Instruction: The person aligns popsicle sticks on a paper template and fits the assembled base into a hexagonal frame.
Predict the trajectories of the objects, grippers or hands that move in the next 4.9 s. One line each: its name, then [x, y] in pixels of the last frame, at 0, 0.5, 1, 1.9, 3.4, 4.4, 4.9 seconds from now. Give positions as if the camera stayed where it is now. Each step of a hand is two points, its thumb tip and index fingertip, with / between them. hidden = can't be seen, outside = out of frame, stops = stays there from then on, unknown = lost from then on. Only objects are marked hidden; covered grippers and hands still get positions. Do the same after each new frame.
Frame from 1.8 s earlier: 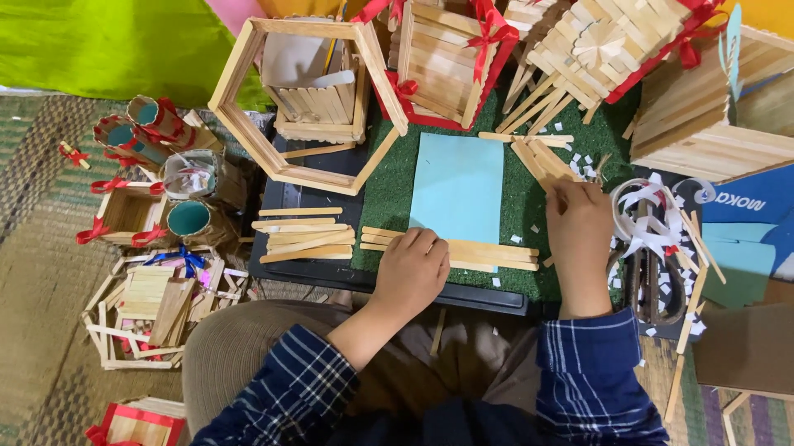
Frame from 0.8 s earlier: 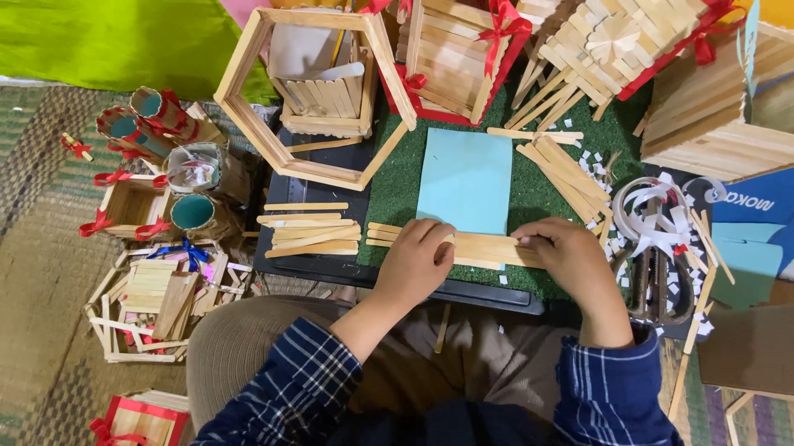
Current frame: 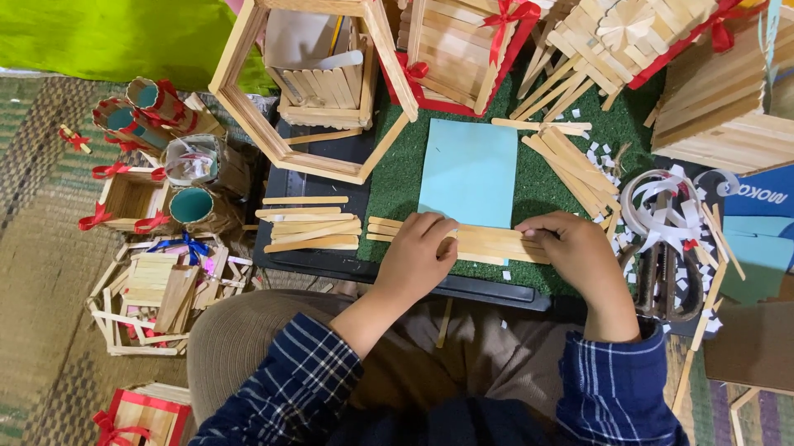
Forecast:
wooden popsicle stick: hidden hidden hidden [577, 164] [504, 233] [504, 235] [517, 228]
right hand: [538, 232]/[520, 231] [532, 233]/[520, 229] [525, 234]/[520, 227] [584, 187]/[581, 177] [541, 225]/[520, 218] [525, 233]/[520, 223] [585, 193]/[589, 176]

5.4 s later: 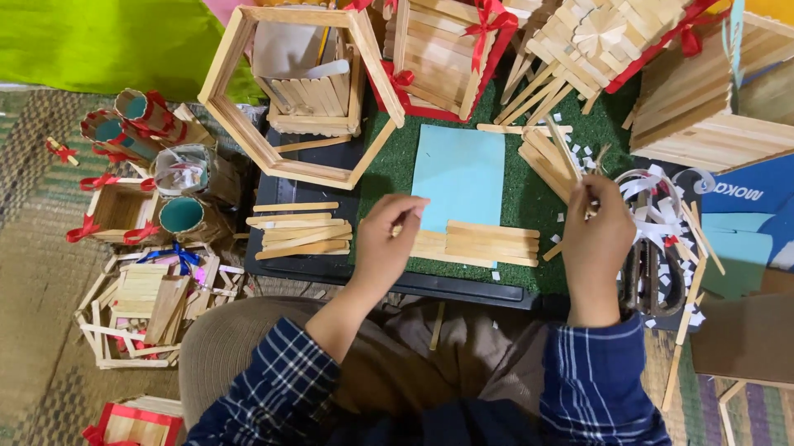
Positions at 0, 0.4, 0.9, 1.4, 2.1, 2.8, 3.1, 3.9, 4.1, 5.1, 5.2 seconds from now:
wooden popsicle stick: [566, 154] [422, 214] [441, 207] [437, 238] [423, 227] stops
wooden popsicle stick: [563, 151] [416, 202] [380, 182] hidden hidden hidden hidden hidden [415, 210] [421, 219] [422, 220]
left hand: [417, 212]/[428, 198] [432, 219]/[433, 203] [391, 197]/[397, 179] [425, 231]/[435, 232] [405, 225]/[416, 224] [405, 225]/[415, 225] [404, 222]/[415, 224] [405, 222]/[420, 222] [414, 220]/[422, 195] [405, 211]/[423, 215] [405, 211]/[422, 217]
right hand: [583, 187]/[584, 180] [433, 249]/[435, 243] [460, 233]/[458, 224] [453, 236]/[449, 230] [473, 235]/[461, 227] [472, 235]/[448, 229] [473, 235]/[446, 231] [477, 224]/[462, 209] [475, 217]/[465, 199] [463, 224]/[452, 216] [466, 224]/[453, 217]

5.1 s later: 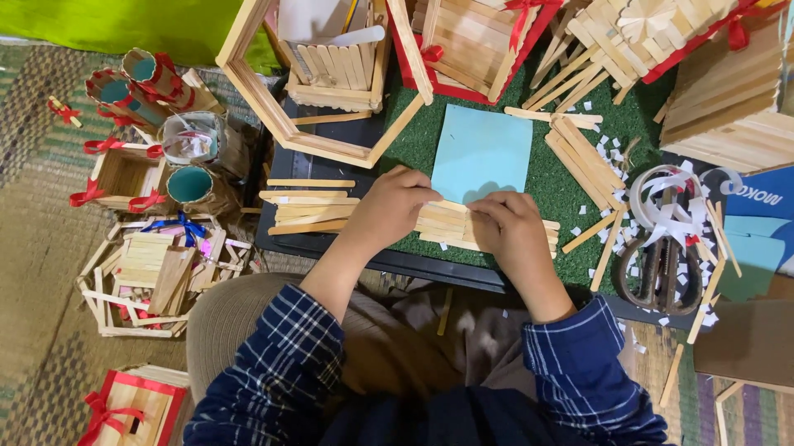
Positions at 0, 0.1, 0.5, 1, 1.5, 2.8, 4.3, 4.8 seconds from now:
wooden popsicle stick: [440, 204] [441, 205] [443, 204] [442, 204] [444, 205] [405, 191] stops
wooden popsicle stick: hidden hidden hidden hidden hidden [576, 149] [511, 205] [508, 207]
left hand: [422, 195]/[441, 200] [422, 195]/[440, 202] [422, 197]/[439, 203] [420, 197]/[438, 203] [422, 199]/[436, 202] [447, 205]/[450, 201] [467, 224]/[465, 198] [468, 225]/[468, 197]
right hand: [482, 212]/[471, 203] [484, 212]/[472, 204] [486, 214]/[466, 207] [484, 214]/[465, 207] [480, 215]/[466, 210] [591, 177]/[591, 160] [541, 211]/[520, 203] [538, 216]/[519, 206]

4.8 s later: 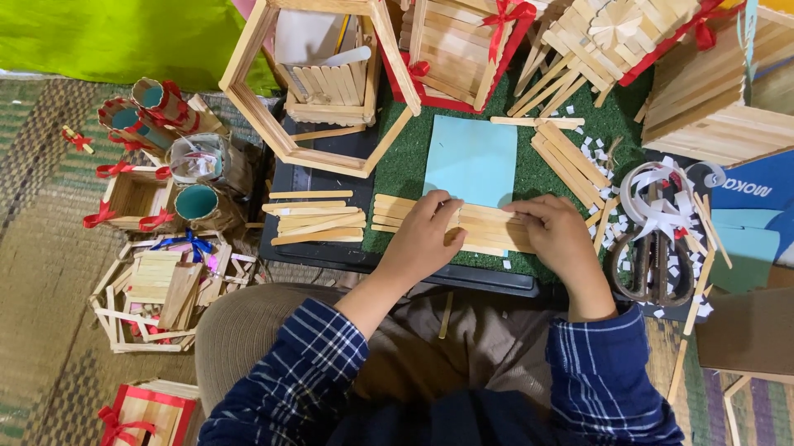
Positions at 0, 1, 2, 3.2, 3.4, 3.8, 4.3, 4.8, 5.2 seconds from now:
wooden popsicle stick: hidden hidden [568, 149] [453, 201] [433, 198] stops
left hand: [461, 231]/[459, 203] [461, 227]/[469, 203] [462, 229]/[461, 208] [433, 196]/[450, 195] [415, 191]/[434, 194] [427, 195]/[444, 201] stops
right hand: [529, 219]/[510, 210] [529, 213]/[509, 208] [571, 176]/[572, 170] [472, 206]/[470, 192] [498, 195]/[488, 184] [486, 205]/[475, 202] [477, 203]/[459, 202] [471, 196]/[457, 193] [474, 204]/[456, 199]

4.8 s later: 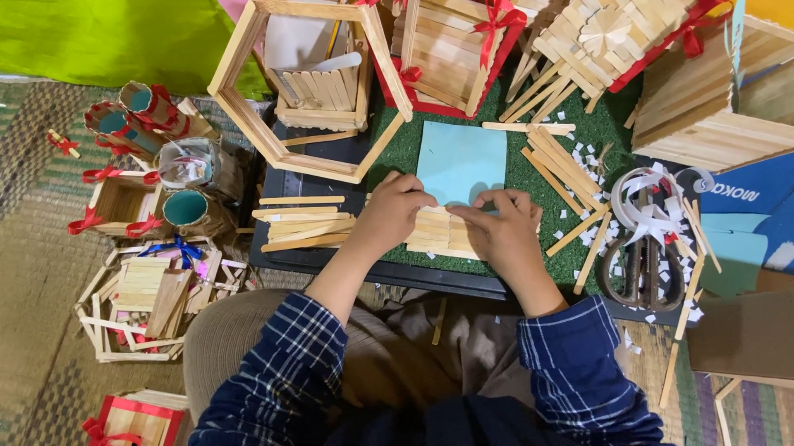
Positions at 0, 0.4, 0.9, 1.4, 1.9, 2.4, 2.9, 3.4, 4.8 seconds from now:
wooden popsicle stick: [429, 208] [428, 208] [425, 206] [382, 199] stops
wooden popsicle stick: hidden hidden hidden hidden hidden [556, 148] [557, 147] [470, 193] [471, 192]
left hand: [417, 199]/[435, 208] [417, 199]/[436, 209] [407, 197]/[421, 193] [410, 199]/[424, 194] [435, 211]/[448, 210] [437, 212]/[450, 213] [434, 209]/[447, 209] [439, 206]/[440, 211] [433, 213]/[440, 215]
right hand: [463, 203]/[450, 200] [466, 210]/[449, 205] [461, 197]/[451, 192] [461, 209]/[450, 215] [565, 186]/[564, 177] [563, 176]/[567, 174] [564, 178]/[564, 161] [468, 209]/[480, 207] [474, 210]/[483, 206]

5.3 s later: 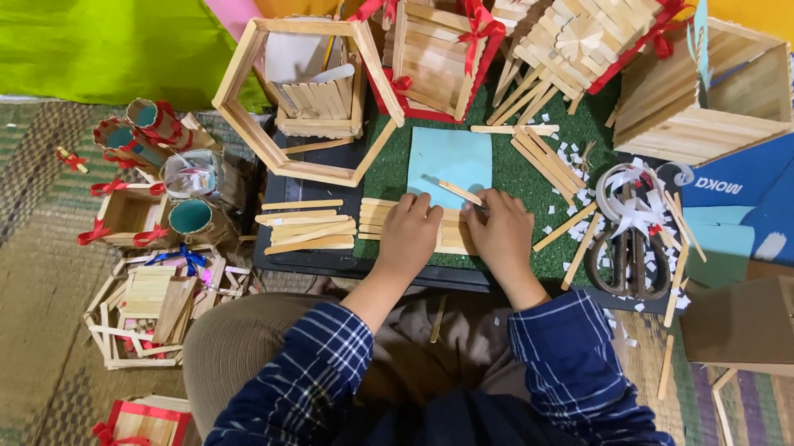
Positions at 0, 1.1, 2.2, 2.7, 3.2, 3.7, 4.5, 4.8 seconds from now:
wooden popsicle stick: [464, 195] [501, 208] [479, 202] [477, 208] [502, 199] [489, 204] [464, 217] [447, 214]
left hand: [427, 207]/[435, 215] [424, 209]/[435, 220] [430, 219]/[440, 222] [427, 217]/[451, 212] [431, 217]/[447, 217] [440, 221]/[450, 216] [446, 209]/[471, 202] [427, 209]/[447, 206]
right hand: [467, 208]/[475, 204] [507, 221]/[506, 213] [487, 210]/[489, 209] [492, 213]/[486, 210] [495, 215]/[501, 206] [495, 217]/[495, 209] [463, 225]/[463, 213] [463, 219]/[459, 212]

